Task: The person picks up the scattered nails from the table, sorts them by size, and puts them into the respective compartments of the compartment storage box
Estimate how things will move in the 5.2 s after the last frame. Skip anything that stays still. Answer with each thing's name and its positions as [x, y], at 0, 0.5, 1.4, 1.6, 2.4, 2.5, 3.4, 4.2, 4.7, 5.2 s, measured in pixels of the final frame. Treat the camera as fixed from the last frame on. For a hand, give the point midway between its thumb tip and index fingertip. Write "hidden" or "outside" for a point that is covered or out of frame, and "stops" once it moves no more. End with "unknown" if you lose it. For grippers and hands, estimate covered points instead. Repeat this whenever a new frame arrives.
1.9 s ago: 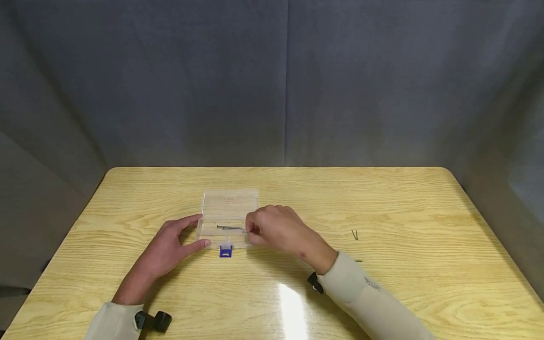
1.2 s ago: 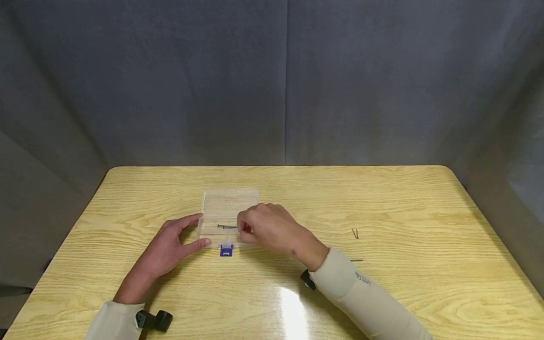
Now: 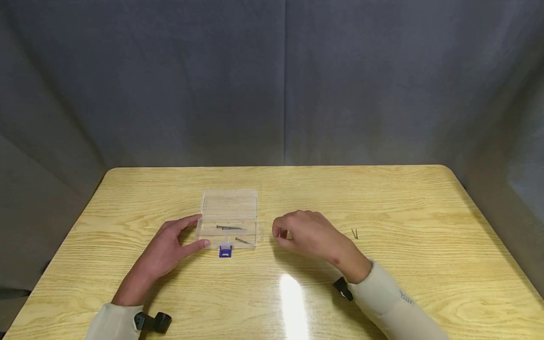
medium steel nail: hidden hidden hidden hidden hidden hidden [342, 260] [339, 260] [326, 257] [313, 256]
right hand: [279, 235] [296, 241] [328, 251] [332, 251] [341, 256] [342, 256] [340, 257] [338, 257] [327, 254] [315, 253]

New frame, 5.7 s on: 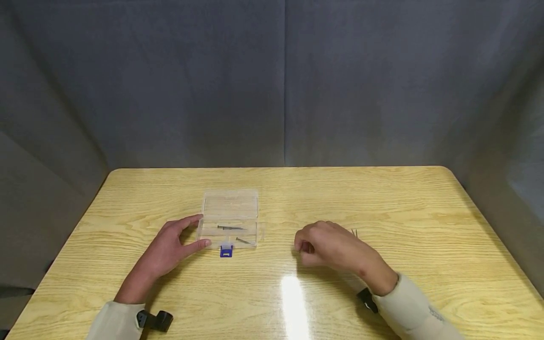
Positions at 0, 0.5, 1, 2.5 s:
medium steel nail: [299, 252] [288, 248] [274, 244] [245, 239]
right hand: [303, 249] [293, 245] [278, 241] [242, 227]

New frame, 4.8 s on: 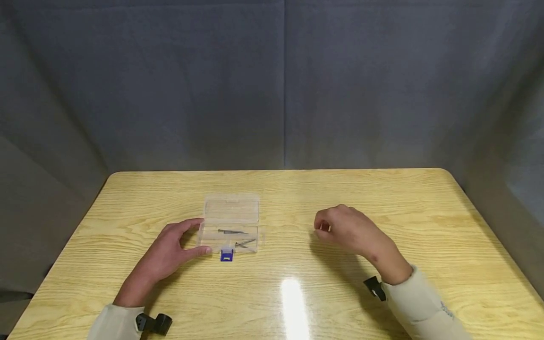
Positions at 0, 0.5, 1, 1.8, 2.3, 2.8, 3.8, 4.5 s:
right hand: [314, 230] [344, 232] [353, 233] [358, 235] [357, 239] [357, 242] [359, 241] [353, 236]

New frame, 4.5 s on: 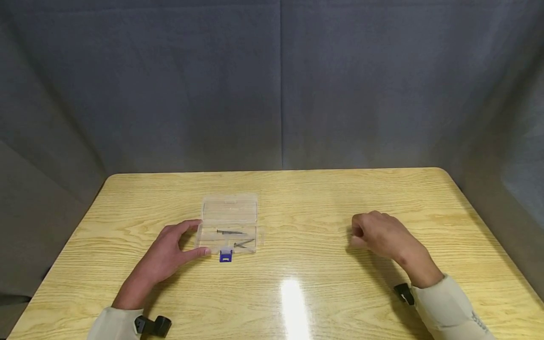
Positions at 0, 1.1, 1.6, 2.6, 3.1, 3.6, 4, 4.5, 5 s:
small thin nail: [351, 235] [303, 236] [285, 238] [247, 238] hidden hidden hidden [215, 244] [215, 244]
right hand: [352, 236] [305, 232] [290, 234] [252, 235] [237, 234] [227, 231] [222, 232] [230, 228] [249, 229]

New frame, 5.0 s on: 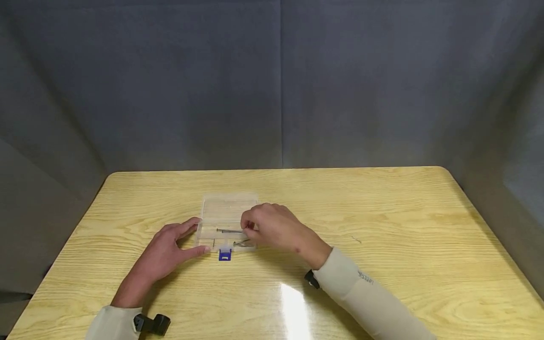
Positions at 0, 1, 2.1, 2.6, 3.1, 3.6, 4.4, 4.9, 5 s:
small thin nail: [356, 240] hidden hidden hidden hidden hidden [352, 238] [340, 235] [336, 234]
right hand: [249, 228] [307, 224] [353, 232] [355, 237] [357, 239] [355, 242] [350, 237] [340, 232] [337, 232]

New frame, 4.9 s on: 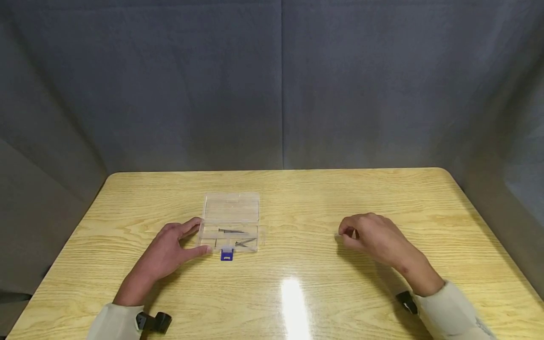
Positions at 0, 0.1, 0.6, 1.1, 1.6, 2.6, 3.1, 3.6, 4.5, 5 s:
small thin nail: [339, 236] [335, 236] [319, 234] [304, 233] [284, 234] [252, 237] [236, 237] [227, 238] [210, 240] [210, 240]
right hand: [340, 233] [337, 233] [320, 231] [306, 231] [289, 230] [257, 234] [242, 236] [235, 235] [228, 231] [239, 231]

